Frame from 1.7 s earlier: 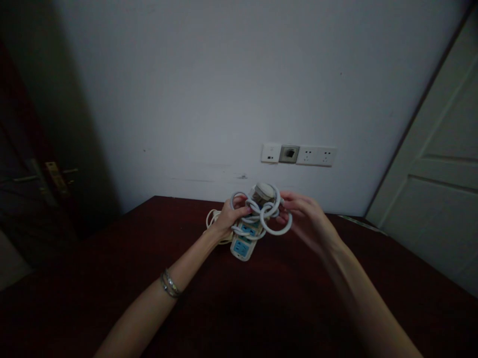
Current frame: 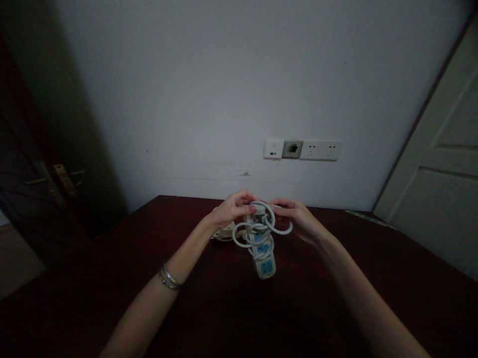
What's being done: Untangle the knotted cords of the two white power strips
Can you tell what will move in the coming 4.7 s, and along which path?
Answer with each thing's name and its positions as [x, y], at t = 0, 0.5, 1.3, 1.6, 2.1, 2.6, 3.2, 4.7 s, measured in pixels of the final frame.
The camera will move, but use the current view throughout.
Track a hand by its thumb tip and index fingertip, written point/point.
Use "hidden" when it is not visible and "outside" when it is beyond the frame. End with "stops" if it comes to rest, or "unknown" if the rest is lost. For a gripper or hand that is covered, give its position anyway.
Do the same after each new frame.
white power strip with blue sockets and knotted cord: [261, 246] [265, 245] [262, 246] [263, 243] [263, 247] [266, 260] [273, 274] [248, 220]
left hand: [259, 210]/[256, 204] [259, 207]/[250, 204] [254, 198]/[251, 200] [253, 198]/[250, 200] [258, 200]/[254, 201] [266, 208]/[267, 209] [272, 207]/[269, 214] [248, 187]/[249, 193]
right hand: [269, 209]/[267, 209] [270, 206]/[270, 210] [269, 201]/[272, 207] [277, 198]/[283, 201] [273, 197]/[270, 188] [271, 199]/[275, 193] [306, 179]/[314, 175] [282, 195]/[271, 209]

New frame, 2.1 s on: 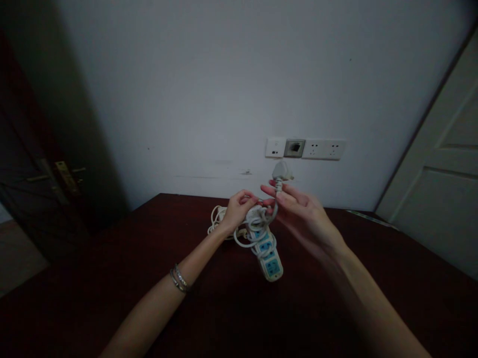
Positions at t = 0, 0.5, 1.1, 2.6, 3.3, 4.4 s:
white power strip with blue sockets and knotted cord: [265, 247] [268, 260] [275, 274] [250, 220] [250, 222] [264, 231]
left hand: [259, 199]/[256, 200] [268, 207]/[269, 208] [275, 207]/[271, 213] [250, 186]/[251, 192] [253, 189]/[255, 193] [261, 194]/[262, 199]
right hand: [276, 197]/[272, 187] [274, 199]/[278, 192] [310, 178]/[318, 174] [286, 195]/[273, 209] [265, 217]/[265, 222] [274, 208]/[273, 213]

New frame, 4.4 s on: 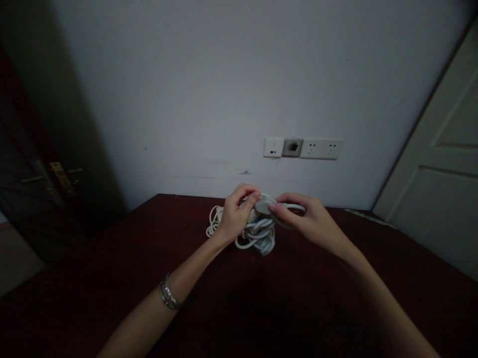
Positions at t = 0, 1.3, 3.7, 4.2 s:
white power strip with blue sockets and knotted cord: [262, 231] [269, 240] [257, 276] [261, 267]
right hand: [271, 207]/[270, 212] [269, 203]/[268, 200] [284, 213]/[272, 197] [299, 204]/[284, 195]

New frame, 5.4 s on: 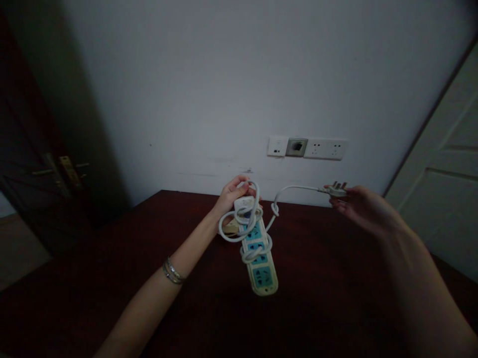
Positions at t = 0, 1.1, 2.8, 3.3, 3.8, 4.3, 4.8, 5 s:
white power strip with blue sockets and knotted cord: [255, 248] [240, 215] [210, 238] [209, 244] [210, 246] [218, 249] [224, 253] [225, 256]
left hand: [251, 184]/[247, 182] [218, 174]/[214, 176] [233, 183]/[235, 192] [244, 203]/[248, 208] [251, 220]/[256, 219] [257, 224]/[257, 223] [261, 227]/[262, 228] [259, 230]/[262, 231]
right hand: [342, 192]/[337, 188] [395, 176]/[400, 176] unknown

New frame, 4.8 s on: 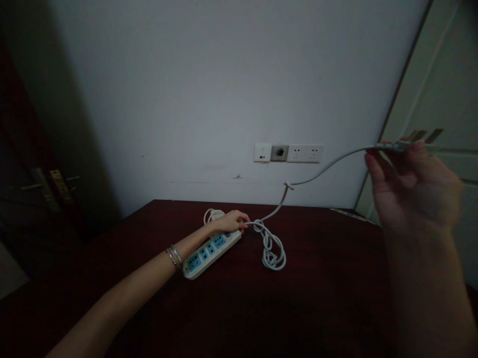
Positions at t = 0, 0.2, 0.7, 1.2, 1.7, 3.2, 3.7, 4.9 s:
white power strip with blue sockets and knotted cord: [212, 252] [214, 255] [214, 260] [213, 262] [214, 257] [214, 253] stops
left hand: [249, 228]/[250, 229] [247, 231]/[251, 232] [245, 238]/[248, 241] [245, 238]/[249, 242] [245, 223]/[247, 224] [251, 188]/[254, 182] [253, 190]/[254, 184] [257, 213]/[263, 196]
right hand: [415, 145]/[409, 145] [403, 149]/[400, 150] [377, 152]/[376, 154] [362, 154]/[361, 155] [354, 155]/[353, 154] [264, 209]/[265, 220] [266, 195]/[267, 210] [270, 203]/[266, 205]

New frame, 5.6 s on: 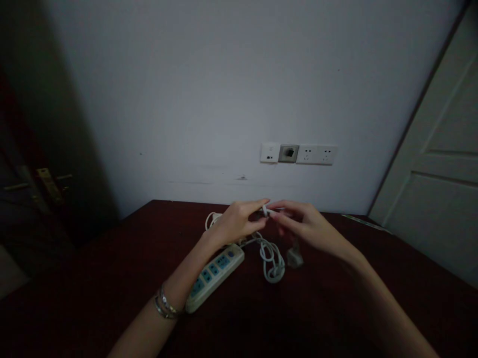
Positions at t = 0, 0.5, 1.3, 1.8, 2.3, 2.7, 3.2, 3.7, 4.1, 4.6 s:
left hand: [264, 220]/[271, 201] [252, 215]/[258, 199] [260, 227]/[266, 210] [266, 226]/[275, 212] [255, 212]/[258, 198] [254, 214]/[259, 198] [261, 219]/[266, 201] [264, 220]/[271, 200] [256, 213]/[263, 209] [256, 207]/[258, 207]
right hand: [271, 217]/[262, 214] [283, 210]/[282, 222] [283, 222]/[280, 229] [270, 220]/[266, 231] [278, 228]/[268, 221] [280, 224]/[273, 217] [284, 209]/[283, 199] [270, 214]/[266, 200] [273, 212]/[271, 198] [274, 208]/[274, 198]

